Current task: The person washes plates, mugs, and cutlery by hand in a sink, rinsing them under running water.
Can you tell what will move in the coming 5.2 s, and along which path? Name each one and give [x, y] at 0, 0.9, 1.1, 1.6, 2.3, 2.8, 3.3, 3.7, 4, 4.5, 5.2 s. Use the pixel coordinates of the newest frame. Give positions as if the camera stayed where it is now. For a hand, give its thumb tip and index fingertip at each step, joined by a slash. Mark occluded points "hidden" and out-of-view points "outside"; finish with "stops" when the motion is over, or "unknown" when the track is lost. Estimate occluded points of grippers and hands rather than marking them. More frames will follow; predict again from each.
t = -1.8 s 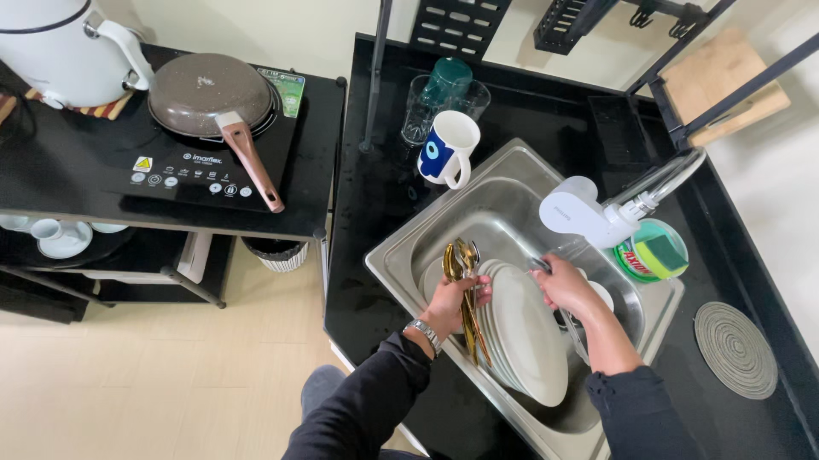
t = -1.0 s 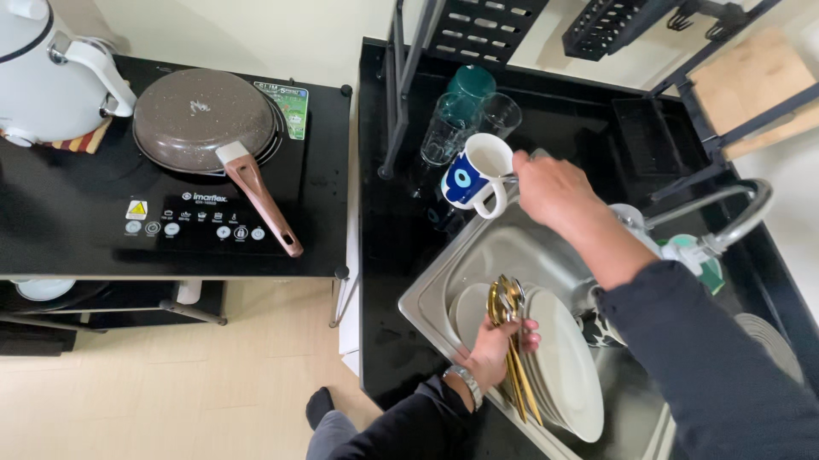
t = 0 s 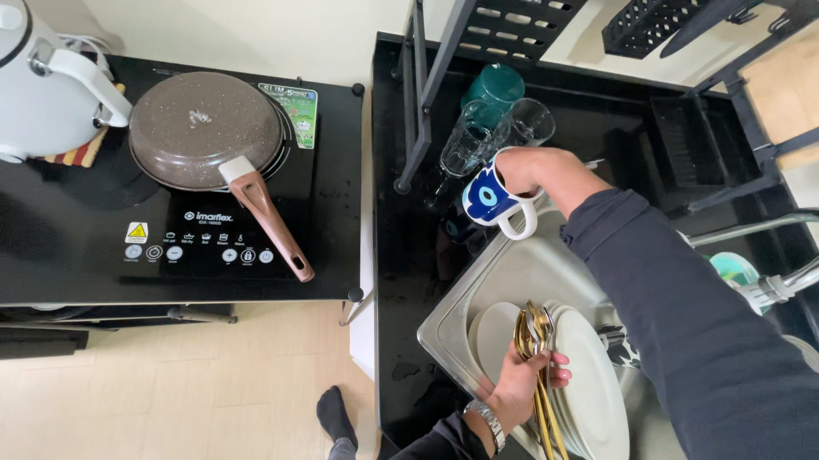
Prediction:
bunch of gold cutlery: [541, 381] [544, 381] [545, 381] [545, 381] [571, 351] [567, 356] [566, 362] [575, 365] [577, 369] [582, 371] [521, 360]
silver spoon: [557, 172] [550, 171] [541, 178] [540, 174] stops
silver spoon: hidden hidden hidden hidden [592, 340] [595, 342] [606, 344] [618, 355] [628, 360] [638, 368] [610, 356]
left hand: [546, 352]/[544, 343] [557, 350]/[562, 349] [558, 350]/[564, 349] [568, 355]/[570, 354] [604, 325]/[598, 320] [593, 330]/[585, 322] [586, 330]/[580, 322] [595, 333]/[590, 325] [603, 338]/[597, 330] [600, 333]/[600, 332] [528, 326]/[534, 313]
right hand: [521, 181]/[520, 186] [509, 174]/[508, 179] [519, 177]/[514, 183] [507, 170]/[496, 161] [640, 375]/[628, 365] [616, 317]/[607, 316] [622, 303]/[605, 310] [641, 310]/[633, 296] [638, 306]/[621, 310] [648, 307]/[630, 308] [620, 297]/[608, 289]

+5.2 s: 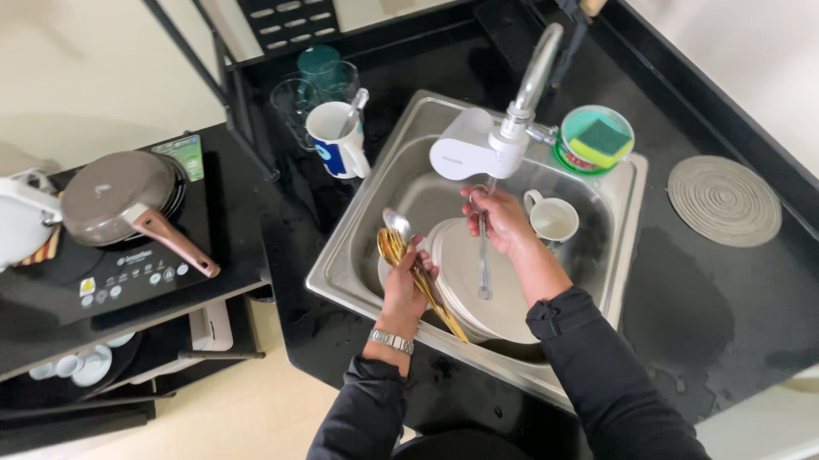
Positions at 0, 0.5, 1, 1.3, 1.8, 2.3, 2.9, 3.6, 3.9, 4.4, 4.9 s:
bunch of gold cutlery: [420, 280] [419, 289] [421, 288] [423, 288] [431, 298] [439, 296] [434, 296] [429, 291] [438, 264] [457, 267] [457, 267]
silver spoon: [484, 245] [468, 238] [498, 239] [495, 234] [508, 228] [421, 194] [361, 117] [357, 123] stops
large silver spoon: [412, 262] [413, 273] [416, 271] [417, 271] hidden hidden hidden [425, 279] [442, 239] [472, 235] [472, 234]
left hand: [412, 248]/[420, 237] [409, 259]/[420, 248] [413, 259]/[425, 248] [415, 259]/[427, 248] [424, 263]/[436, 253] [431, 264]/[441, 255] [427, 264]/[431, 254] [427, 267]/[435, 251] [447, 239]/[452, 222] [481, 241]/[475, 235] [472, 234]/[476, 232]
right hand: [473, 192]/[464, 190] [476, 196]/[465, 192] [497, 187]/[478, 197] [488, 200]/[478, 200] [493, 227]/[490, 217] [413, 194]/[410, 185] [352, 130]/[333, 130] [466, 249]/[466, 232] [500, 244]/[498, 234] [473, 206]/[480, 199] [486, 182]/[482, 192]

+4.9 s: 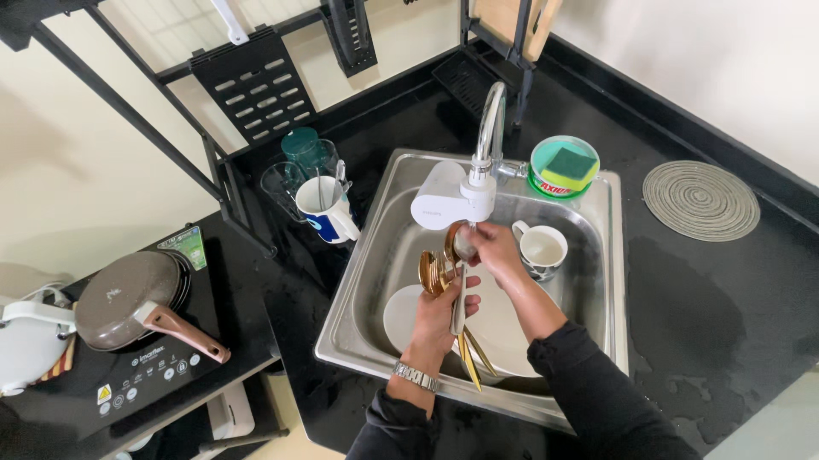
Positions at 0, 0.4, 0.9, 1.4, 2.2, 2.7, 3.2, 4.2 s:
bunch of gold cutlery: [453, 313] [450, 318] [447, 314] [449, 314] [436, 320] [461, 311] [462, 315] [485, 286]
large silver spoon: [461, 279] [461, 281] [460, 279] [466, 280] [484, 292] [502, 283] [475, 264] [544, 277]
left hand: [459, 279]/[464, 275] [454, 283]/[460, 277] [455, 280]/[454, 271] [462, 287]/[457, 278] [429, 277]/[445, 281] [466, 272]/[476, 273] [459, 276]/[478, 275] [490, 241]/[509, 248]
right hand: [463, 227]/[461, 236] [461, 250]/[467, 243] [482, 234]/[481, 230] [456, 232]/[460, 243] [447, 231]/[447, 251] [469, 232]/[476, 232] [464, 219]/[458, 234] [503, 227]/[512, 227]

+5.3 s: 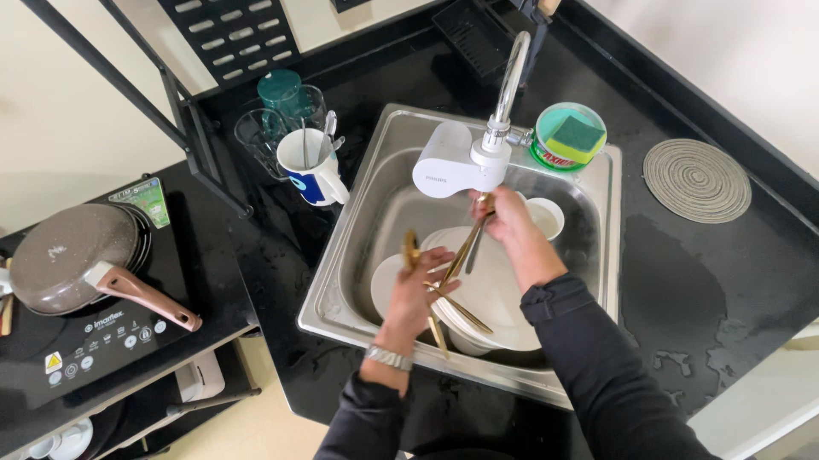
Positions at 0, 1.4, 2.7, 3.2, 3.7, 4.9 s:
bunch of gold cutlery: [429, 291] [409, 308] [423, 305] [415, 296] [497, 262] [499, 233]
large silver spoon: [477, 235] [473, 266] [353, 117] [316, 138] stops
left hand: [426, 254]/[444, 252] [393, 272]/[406, 260] [415, 267]/[415, 270] [402, 254]/[407, 254] [491, 221]/[500, 219] [472, 216]/[477, 197]
right hand: [486, 188]/[477, 191] [441, 235]/[444, 248] [328, 147]/[320, 147] [390, 240]/[381, 227] [507, 287]/[491, 293] [502, 263]/[490, 265]

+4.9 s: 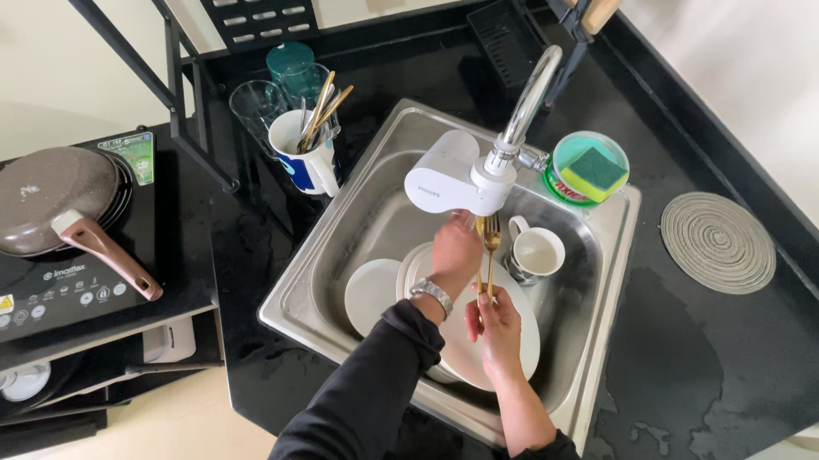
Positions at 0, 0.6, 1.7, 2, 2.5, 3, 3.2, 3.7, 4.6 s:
bunch of gold cutlery: [488, 259] [478, 273] [454, 264] [434, 251] [419, 232] [405, 255] [436, 281] [412, 255] [335, 107]
left hand: [464, 234]/[474, 216] [487, 216]/[472, 229] [444, 211]/[452, 213] [405, 212]/[414, 207] [363, 237]/[370, 227] [367, 250]/[365, 237] [394, 244]/[399, 233] [354, 255]/[362, 242] [386, 286]/[397, 269]
right hand: [483, 293]/[471, 292] [475, 295]/[463, 294] [476, 297]/[465, 287] [481, 294]/[474, 280] [472, 211]/[468, 208] [459, 247]/[458, 235] [445, 276]/[438, 265] [422, 262]/[418, 263] [334, 106]/[318, 109]

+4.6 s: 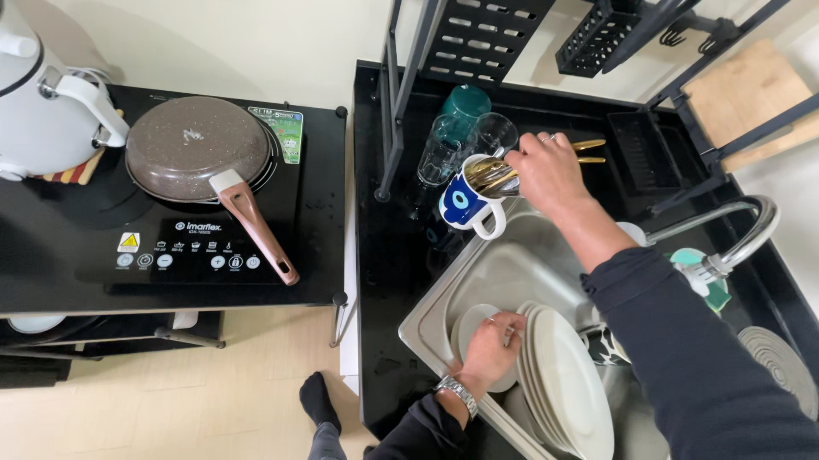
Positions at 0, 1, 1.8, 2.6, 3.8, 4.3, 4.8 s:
large white plate: [572, 387] [572, 387] [572, 387] [572, 387] [572, 387] [555, 378] [555, 375]
left hand: [512, 335]/[526, 323] [516, 337]/[524, 326] [506, 331]/[517, 321] [497, 324]/[509, 314] [497, 320]/[509, 313] [513, 341]/[521, 325] [515, 342]/[518, 321]
right hand: [532, 165]/[512, 161] [504, 193]/[501, 172] [552, 245]/[542, 228] [627, 394]/[621, 384] [609, 407]/[609, 396] [581, 400]/[601, 398] [590, 396]/[606, 401]

